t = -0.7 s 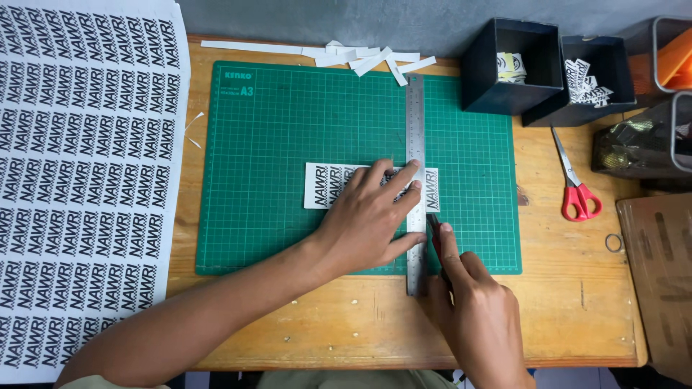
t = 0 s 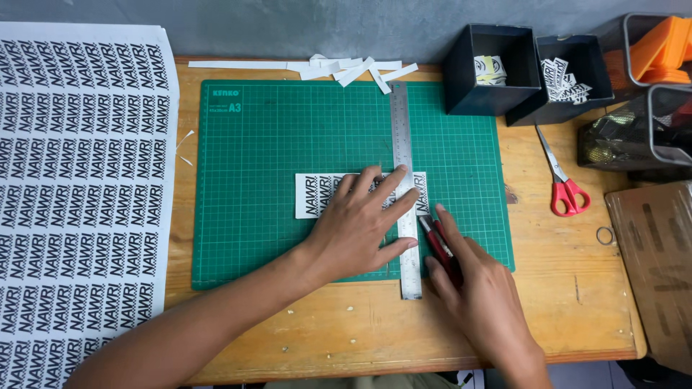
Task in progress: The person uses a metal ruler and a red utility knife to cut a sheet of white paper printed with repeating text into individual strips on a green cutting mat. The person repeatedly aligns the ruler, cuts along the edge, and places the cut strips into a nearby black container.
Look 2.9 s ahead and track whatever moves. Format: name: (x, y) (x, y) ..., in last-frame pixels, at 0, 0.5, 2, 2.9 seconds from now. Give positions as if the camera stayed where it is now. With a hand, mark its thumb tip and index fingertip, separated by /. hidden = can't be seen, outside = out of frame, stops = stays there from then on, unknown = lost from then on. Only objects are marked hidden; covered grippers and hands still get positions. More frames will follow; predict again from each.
red utility knife: (440, 249) (440, 240) (541, 140) (572, 132)
small white NAWRI paper strip: (421, 192) (425, 190) (541, 66) (581, 76)
left hand: (418, 242)/(417, 191) (417, 241)/(413, 185) (444, 260)/(435, 173) (534, 138)/(576, 83)
right hand: (431, 264)/(438, 206) (440, 255)/(435, 204) (528, 152)/(539, 94) (563, 145)/(584, 95)

